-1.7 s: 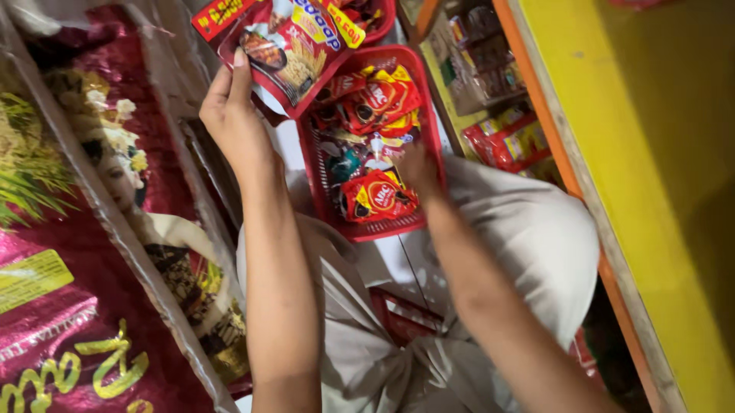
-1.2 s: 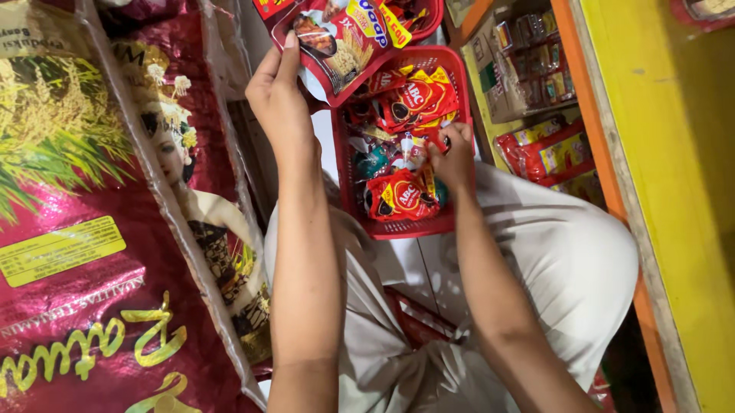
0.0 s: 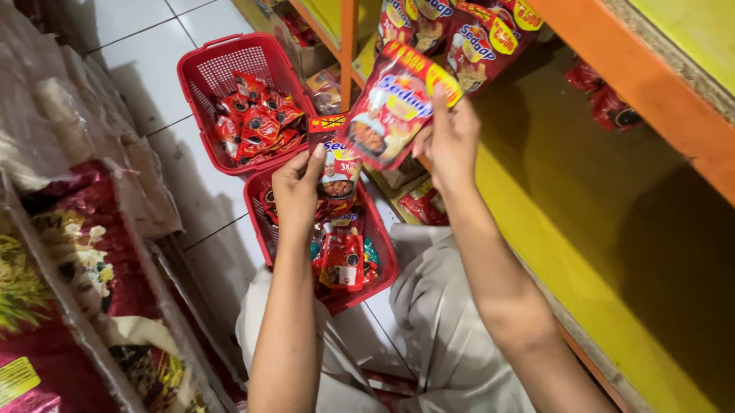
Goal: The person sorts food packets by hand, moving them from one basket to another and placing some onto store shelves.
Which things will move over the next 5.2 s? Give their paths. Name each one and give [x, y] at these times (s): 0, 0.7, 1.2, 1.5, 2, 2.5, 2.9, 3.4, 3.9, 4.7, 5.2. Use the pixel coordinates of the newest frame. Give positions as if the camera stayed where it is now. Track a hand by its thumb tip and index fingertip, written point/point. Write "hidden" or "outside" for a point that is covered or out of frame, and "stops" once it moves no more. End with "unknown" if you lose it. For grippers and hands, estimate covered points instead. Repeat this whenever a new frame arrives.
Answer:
red Sedaap pouch: [396, 106] [445, 72] [472, 58] [489, 47] [471, 60] hidden hidden hidden hidden hidden hidden
red Sedaap pouch: [335, 164] [362, 156] [358, 156] [359, 154] [358, 150] [444, 62] [461, 60] [464, 67] hidden hidden hidden
strip of red ABC sachets: [341, 258] [341, 258] [341, 258] [341, 258] [341, 258] [341, 258] [341, 258] [341, 258] [341, 258] [365, 267] [337, 184]
left hand: [319, 149]/[331, 152] [342, 152]/[353, 158] [336, 151]/[348, 154] [337, 150]/[348, 153] [329, 147]/[344, 149] [338, 145]/[348, 133] [342, 146]/[356, 139] [318, 152]/[333, 145] [290, 170]/[303, 160] [287, 180]/[298, 172] [285, 199]/[298, 196]
right hand: [439, 89]/[428, 89] [426, 98]/[445, 95] [456, 79]/[477, 75] [472, 71]/[499, 63] [412, 134]/[414, 109] [466, 78]/[451, 82] [436, 89]/[481, 73] [444, 81]/[483, 63] [336, 179]/[331, 170] [368, 263]/[361, 251] [349, 168]/[351, 163]

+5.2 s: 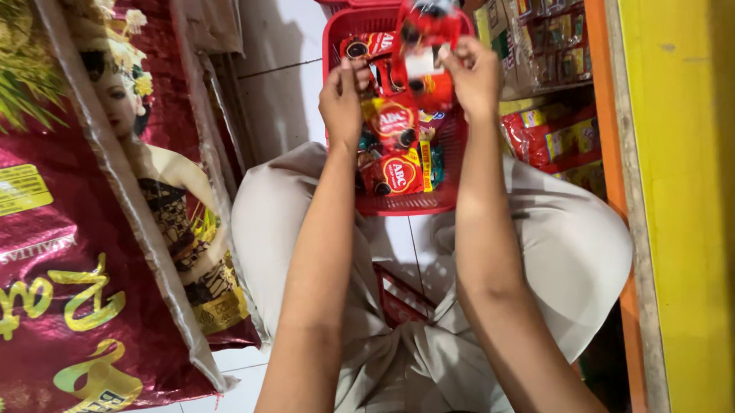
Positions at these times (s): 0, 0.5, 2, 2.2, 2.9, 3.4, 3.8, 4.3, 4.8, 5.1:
white and brown sachets: hidden [394, 129] [364, 106] [364, 105] [369, 118] [366, 124] [382, 131] [371, 134] [370, 129] [382, 127]
left hand: [349, 63]/[364, 65] [377, 173]/[365, 147] [370, 150]/[355, 120] [370, 152]/[353, 121] [373, 143]/[351, 128] [368, 145]/[352, 126] [365, 150]/[350, 136] [368, 53]/[368, 45] [311, 37]/[321, 33] [323, 35]/[332, 32]
right hand: [442, 58]/[446, 51] [409, 152]/[407, 144] [376, 117]/[370, 109] [377, 118]/[375, 112] [377, 108]/[372, 126] [382, 115]/[380, 122] [402, 130]/[403, 143] [372, 140]/[371, 126] [396, 131]/[391, 123] [417, 120]/[413, 116]

